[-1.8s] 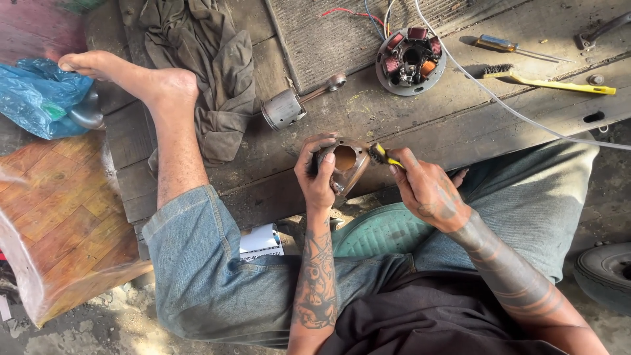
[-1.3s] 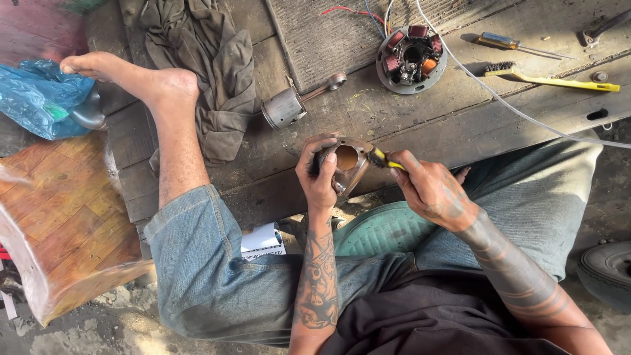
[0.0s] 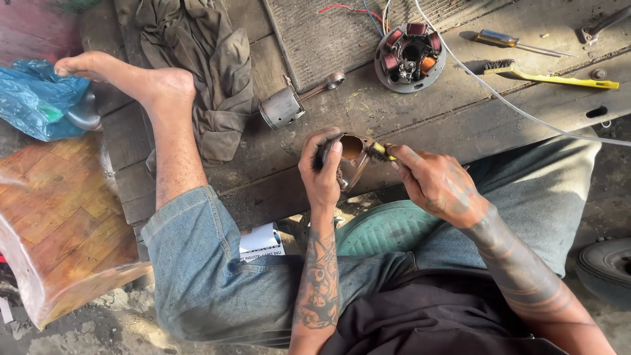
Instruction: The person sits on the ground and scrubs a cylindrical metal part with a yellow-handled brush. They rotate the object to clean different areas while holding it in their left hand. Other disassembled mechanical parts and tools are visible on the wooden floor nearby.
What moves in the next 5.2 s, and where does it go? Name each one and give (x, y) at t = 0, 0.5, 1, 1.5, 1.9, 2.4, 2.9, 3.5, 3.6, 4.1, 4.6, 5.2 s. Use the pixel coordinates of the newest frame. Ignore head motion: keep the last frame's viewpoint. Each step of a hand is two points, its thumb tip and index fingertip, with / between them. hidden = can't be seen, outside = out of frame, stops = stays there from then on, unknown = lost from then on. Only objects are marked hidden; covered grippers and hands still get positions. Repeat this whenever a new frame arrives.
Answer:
dome-shaped metal part with holes: (348, 161) (353, 156) (353, 157) (355, 154) (356, 150) (350, 149) (350, 151) stops
yellow-handled wire brush: (388, 156) (401, 152) (397, 156) (398, 152) (395, 156) (384, 161) (386, 149) (390, 153) (391, 150) (383, 159) (377, 163) (385, 151)
left hand: (339, 143)/(338, 133) (349, 161)/(344, 124) (353, 161)/(343, 130) (354, 152)/(344, 126) (357, 145)/(344, 125) (353, 138)/(339, 124) (353, 140)/(341, 125) (349, 150)/(341, 130) (348, 150)/(342, 131) (350, 143)/(341, 127) (347, 139)/(337, 125) (348, 147)/(340, 127)
right hand: (399, 163)/(390, 154) (409, 160)/(396, 150) (406, 165)/(396, 158) (410, 162)/(398, 151) (409, 166)/(392, 153) (398, 171)/(381, 157) (408, 165)/(387, 149) (403, 164)/(397, 157) (402, 161)/(396, 156) (398, 167)/(384, 158) (401, 174)/(378, 164) (402, 161)/(392, 156)

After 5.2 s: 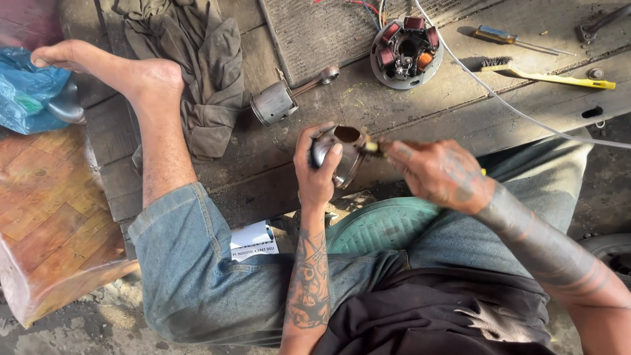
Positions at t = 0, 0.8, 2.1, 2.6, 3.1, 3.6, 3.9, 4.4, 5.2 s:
dome-shaped metal part with holes: (341, 153) (333, 166) (347, 173) (347, 171) (344, 171) stops
yellow-handled wire brush: (380, 150) (393, 162) (384, 160) (376, 163) (372, 169) (368, 179) (371, 177) (365, 184) (364, 165)
left hand: (341, 145)/(333, 125) (307, 165)/(330, 143) (336, 172)/(345, 157) (334, 173)/(345, 156) (332, 171)/(345, 155) (321, 166)/(336, 152) (313, 166)/(332, 152) (319, 172)/(336, 154) (314, 167)/(333, 152)
right hand: (396, 161)/(386, 155) (396, 170)/(390, 158) (387, 165)/(378, 155) (388, 166)/(385, 166) (383, 173)/(380, 170) (376, 181)/(369, 178) (380, 183)/(375, 178) (373, 186)/(366, 183) (374, 169)/(368, 167)

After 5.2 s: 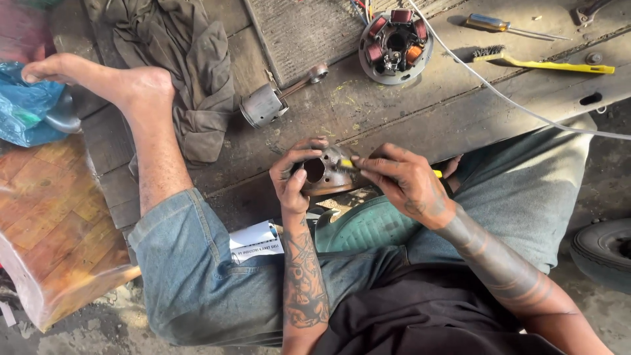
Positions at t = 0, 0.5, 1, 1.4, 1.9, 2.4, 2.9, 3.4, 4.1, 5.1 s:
right hand: (365, 169)/(359, 167) (369, 167)/(360, 161) (361, 151)/(348, 153) (353, 166)/(344, 173) (365, 152)/(355, 155) (363, 158)/(360, 163) (362, 166)/(356, 169) (363, 154)/(357, 162) (365, 152)/(357, 158) (370, 153)/(360, 160)

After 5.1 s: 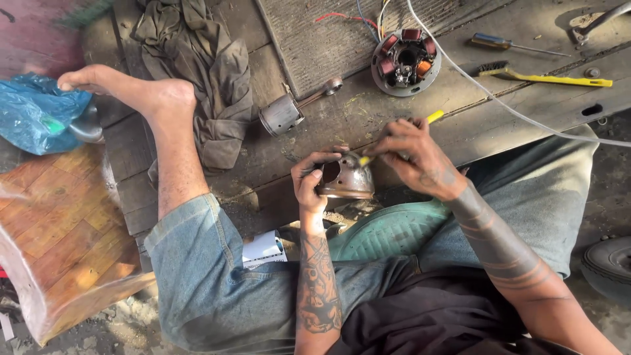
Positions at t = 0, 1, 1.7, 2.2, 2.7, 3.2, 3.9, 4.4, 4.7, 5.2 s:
yellow-handled wire brush: (369, 159) (366, 182) (366, 179) (369, 159) (357, 160) (354, 156) (361, 175) (364, 182) (355, 170) (351, 185)
left hand: (322, 174)/(344, 157) (321, 168)/(344, 155) (319, 169)/(342, 156) (321, 166)/(345, 155) (323, 161)/(348, 152) (322, 161)/(347, 151) (321, 162)/(345, 152) (322, 163)/(348, 153) (322, 164)/(346, 154) (325, 167)/(350, 157)
right hand: (386, 157)/(376, 163) (372, 175)/(371, 185) (377, 173)/(371, 179) (384, 157)/(374, 162) (375, 152)/(361, 159) (376, 148)/(357, 156) (381, 167)/(364, 176) (375, 178)/(367, 183) (374, 162)/(361, 170) (366, 175)/(349, 184)

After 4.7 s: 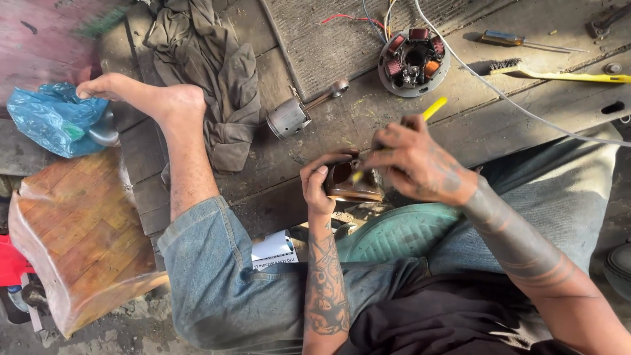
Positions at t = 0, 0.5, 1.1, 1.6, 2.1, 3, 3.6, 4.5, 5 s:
dome-shaped metal part with holes: (354, 180) (353, 182) (354, 180) (353, 181) (358, 183) (371, 164) stops
yellow-handled wire brush: (361, 174) (357, 189) (362, 177) (364, 188) (370, 184) (408, 136) (404, 140) (400, 155) (402, 149)
left hand: (327, 168)/(352, 157) (331, 171)/(356, 160) (328, 168)/(355, 159) (316, 166)/(343, 162) (373, 212)/(342, 159) (398, 190)/(346, 140) (391, 190)/(346, 135) stops
right hand: (379, 166)/(367, 174) (371, 179)/(355, 188) (377, 171)/(369, 176) (379, 179)/(368, 189) (389, 182)/(370, 180) (404, 139)/(400, 131) (401, 146)/(411, 140) (400, 156)/(412, 148) (404, 145)/(423, 139)

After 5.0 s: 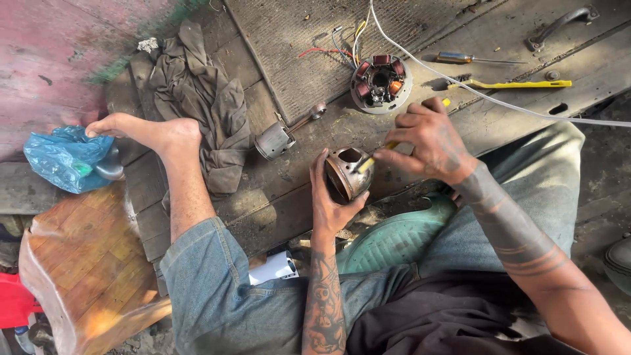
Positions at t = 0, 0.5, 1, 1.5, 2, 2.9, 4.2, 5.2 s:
right hand: (374, 155)/(392, 150) (370, 153)/(388, 145) (367, 157)/(385, 148) (367, 161)/(384, 150) (364, 169)/(379, 160) (360, 168)/(375, 157) (361, 167)/(374, 158) (366, 169)/(380, 160)

